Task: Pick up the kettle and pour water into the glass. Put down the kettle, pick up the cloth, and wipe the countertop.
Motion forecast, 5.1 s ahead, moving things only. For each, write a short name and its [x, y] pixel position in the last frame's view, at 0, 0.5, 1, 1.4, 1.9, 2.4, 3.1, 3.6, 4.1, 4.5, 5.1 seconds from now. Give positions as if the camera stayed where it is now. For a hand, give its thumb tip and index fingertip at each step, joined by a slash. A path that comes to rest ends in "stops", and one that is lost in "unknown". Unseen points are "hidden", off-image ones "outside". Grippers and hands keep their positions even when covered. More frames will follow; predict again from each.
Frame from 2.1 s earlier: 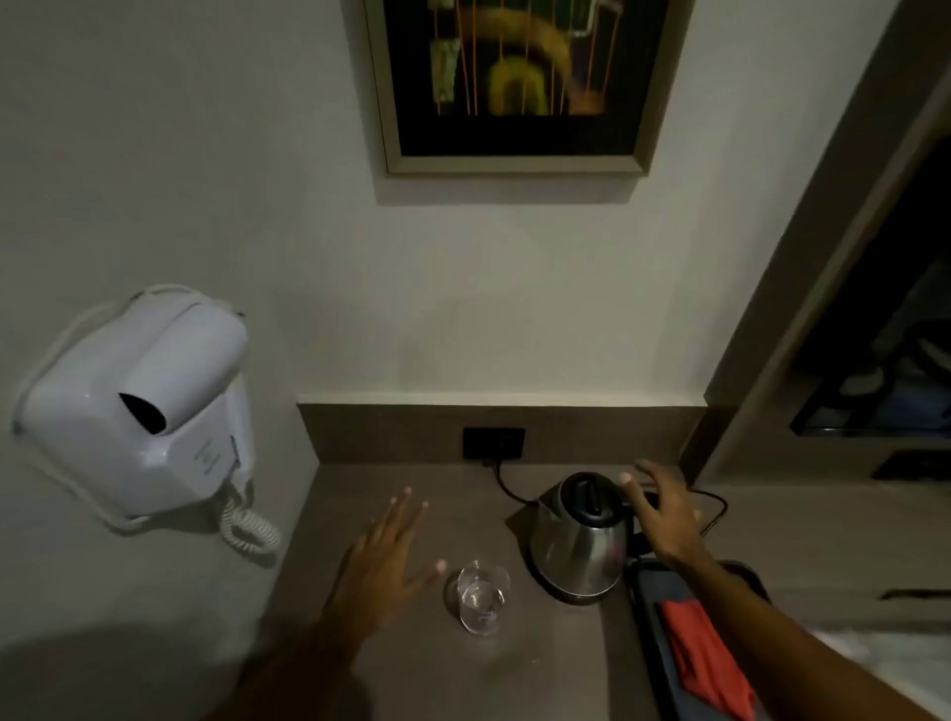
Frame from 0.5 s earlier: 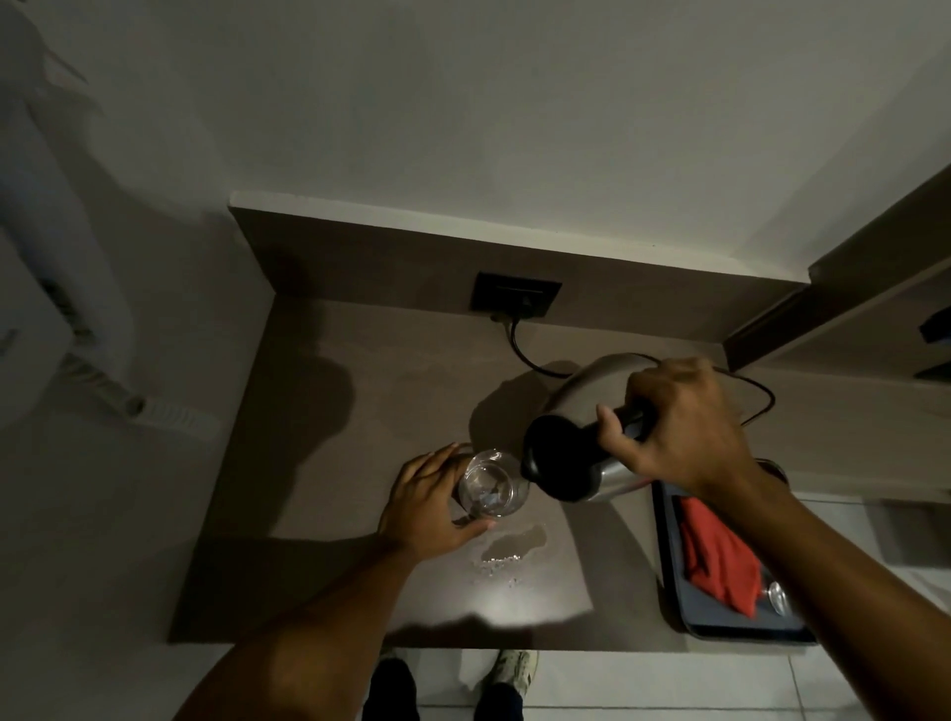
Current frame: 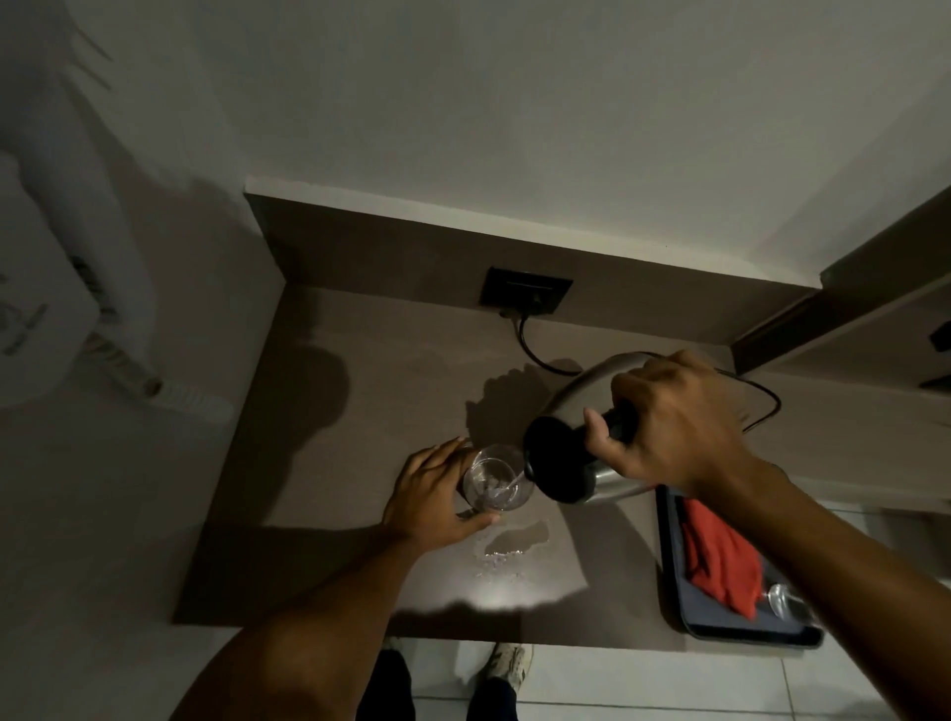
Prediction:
stainless steel electric kettle: [602, 433] [604, 425] [621, 430] [625, 432] [628, 429] [641, 420] [638, 420] [630, 422] [616, 439] [627, 422] [631, 420]
right hand: [590, 403]/[634, 420] [575, 386]/[629, 402] [577, 374]/[641, 395] [570, 370]/[643, 395] [559, 360]/[636, 385] [555, 349]/[635, 376] [542, 343]/[624, 359] [535, 351]/[617, 368] [654, 371]/[676, 409] [733, 386]/[715, 410] [751, 378]/[708, 403]

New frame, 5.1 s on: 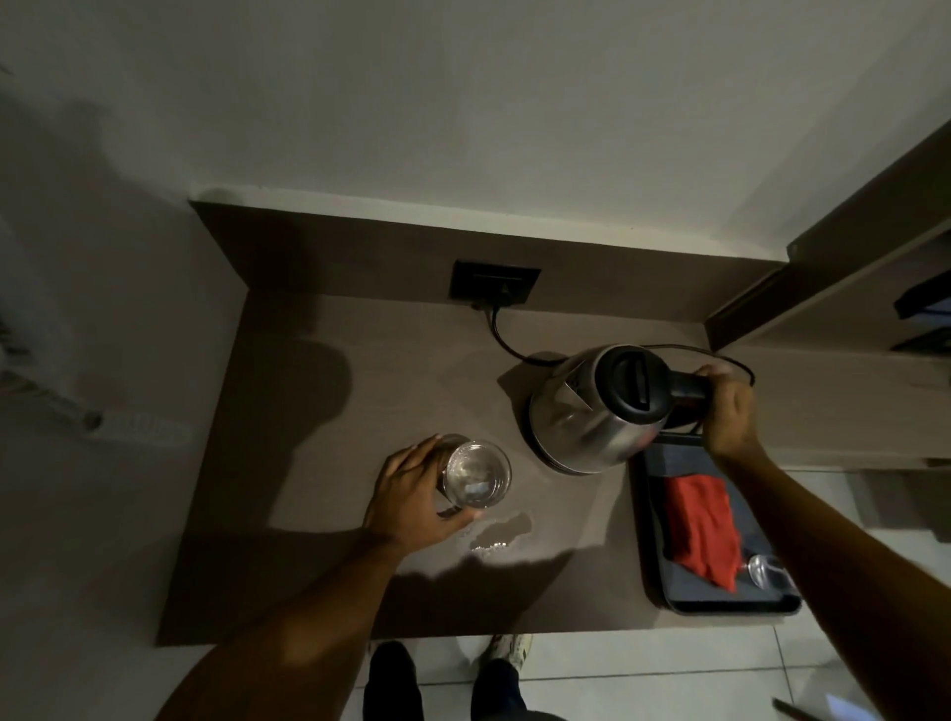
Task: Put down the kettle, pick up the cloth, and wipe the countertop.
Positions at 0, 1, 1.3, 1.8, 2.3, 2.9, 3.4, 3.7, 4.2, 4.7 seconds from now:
red cloth: [703, 528] [695, 507] [698, 502] [569, 504] [461, 561] [524, 539] [423, 559] [423, 571] [473, 566] [473, 579]
left hand: [480, 510]/[454, 442] [482, 510]/[456, 440] [482, 518]/[459, 440] [370, 513]/[345, 463] [367, 508]/[343, 457] [348, 505]/[342, 465] stops
right hand: [720, 359]/[680, 386] [668, 519]/[693, 487] [684, 535]/[694, 483] [546, 545]/[569, 500] [448, 622]/[459, 557] [521, 587]/[525, 542] [378, 628]/[422, 549] [428, 638]/[424, 562] [434, 622]/[470, 555] [488, 620]/[469, 571]

